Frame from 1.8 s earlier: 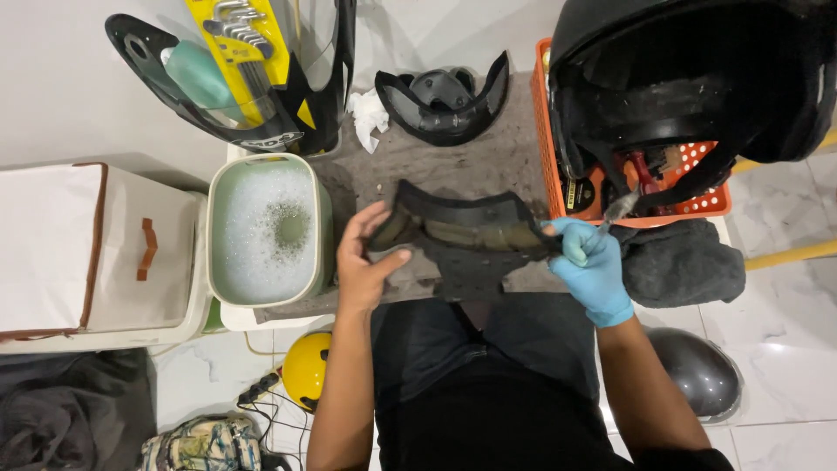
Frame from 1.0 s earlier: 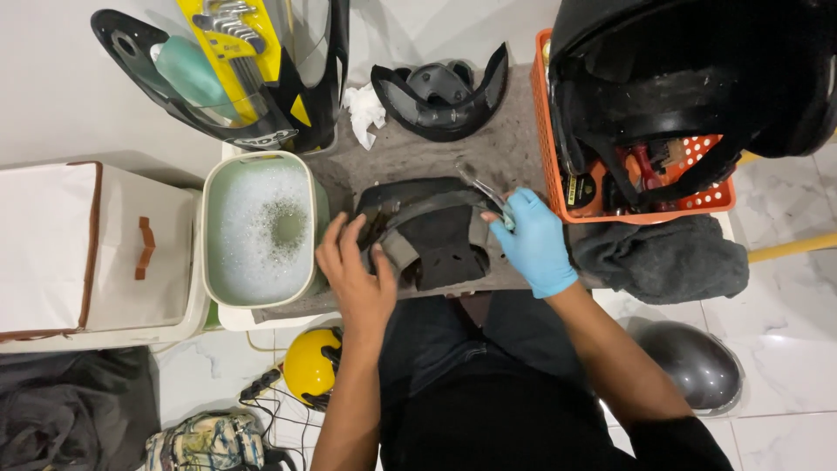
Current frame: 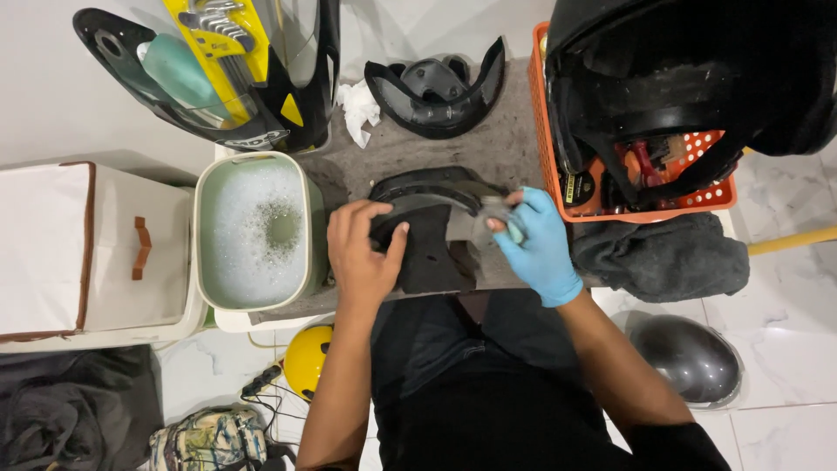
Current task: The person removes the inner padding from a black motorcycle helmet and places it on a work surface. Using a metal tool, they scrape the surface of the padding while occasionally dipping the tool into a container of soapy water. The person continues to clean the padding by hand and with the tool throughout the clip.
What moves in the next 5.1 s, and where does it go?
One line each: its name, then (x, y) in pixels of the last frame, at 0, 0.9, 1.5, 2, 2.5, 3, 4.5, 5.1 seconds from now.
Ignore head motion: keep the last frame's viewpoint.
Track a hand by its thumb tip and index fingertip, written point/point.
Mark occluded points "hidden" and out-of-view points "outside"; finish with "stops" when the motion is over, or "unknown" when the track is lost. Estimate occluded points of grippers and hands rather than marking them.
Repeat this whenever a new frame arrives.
black and grey helmet padding: (430, 230) (425, 216) (434, 217) (437, 218) (434, 216) (442, 212) (426, 228) (434, 220)
clear brush tool with teal handle: (504, 220) (476, 231) (451, 284) (437, 282) (356, 218) (283, 227) (394, 169) (500, 211)
left hand: (402, 222)/(390, 208) (412, 197)/(393, 180) (420, 202)/(405, 190) (427, 219)/(419, 202) (440, 263)/(426, 227) (446, 255)/(434, 238) (444, 257)/(441, 213) (458, 229)/(458, 190)
right hand: (490, 218)/(517, 234) (451, 270)/(477, 264) (446, 292)/(457, 277) (442, 296)/(461, 288) (377, 234)/(400, 230) (289, 206)/(295, 211) (427, 173)/(418, 173) (515, 237)/(513, 220)

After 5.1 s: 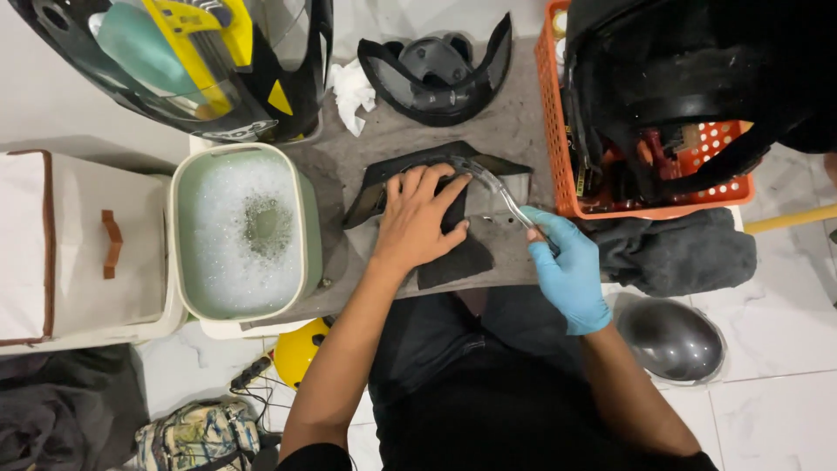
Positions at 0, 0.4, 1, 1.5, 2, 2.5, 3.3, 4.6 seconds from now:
clear brush tool with teal handle: (510, 204) (505, 214) (513, 218) (513, 211) (517, 228) (503, 226) (495, 217) (497, 218)
right hand: (526, 232)/(525, 214) (520, 234)/(518, 219) (524, 236)/(518, 222) (528, 233)/(526, 221) (518, 250)/(515, 233) (510, 249)/(507, 234) (505, 237)/(503, 224) (499, 234)/(500, 221)

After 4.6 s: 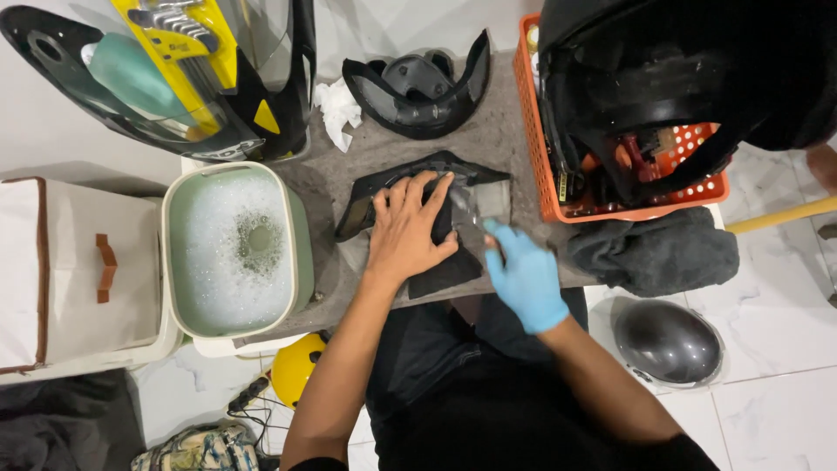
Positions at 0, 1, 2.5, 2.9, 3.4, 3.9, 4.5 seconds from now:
clear brush tool with teal handle: (483, 226) (493, 220) (483, 224) (483, 217) (491, 230) (484, 217) (480, 249)
right hand: (486, 242)/(486, 229) (499, 239)/(502, 229) (485, 244)/(488, 233) (489, 237)/(496, 233) (491, 251)/(496, 242) (491, 237)/(493, 227) (488, 267)/(490, 256)

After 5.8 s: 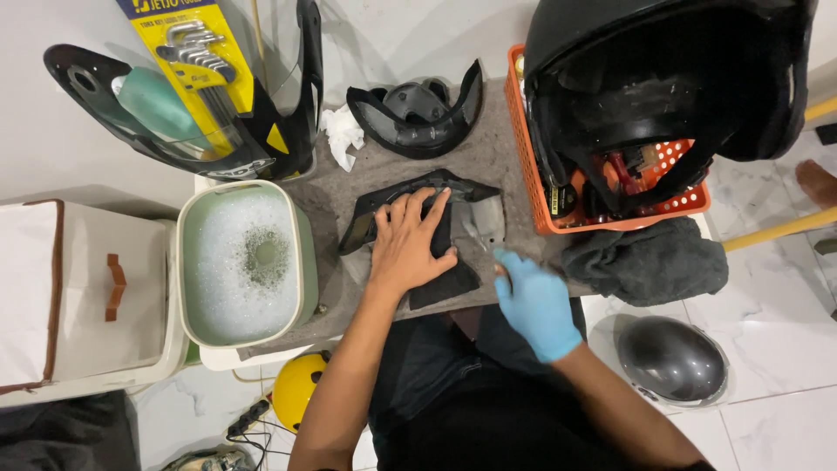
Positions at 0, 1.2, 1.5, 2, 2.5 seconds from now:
clear brush tool with teal handle: (494, 249) (477, 261) (478, 230) (489, 239) (499, 249)
right hand: (495, 269)/(501, 263) (486, 279)/(489, 269) (484, 248)/(488, 240) (494, 257)/(497, 248) (515, 271)/(510, 254)

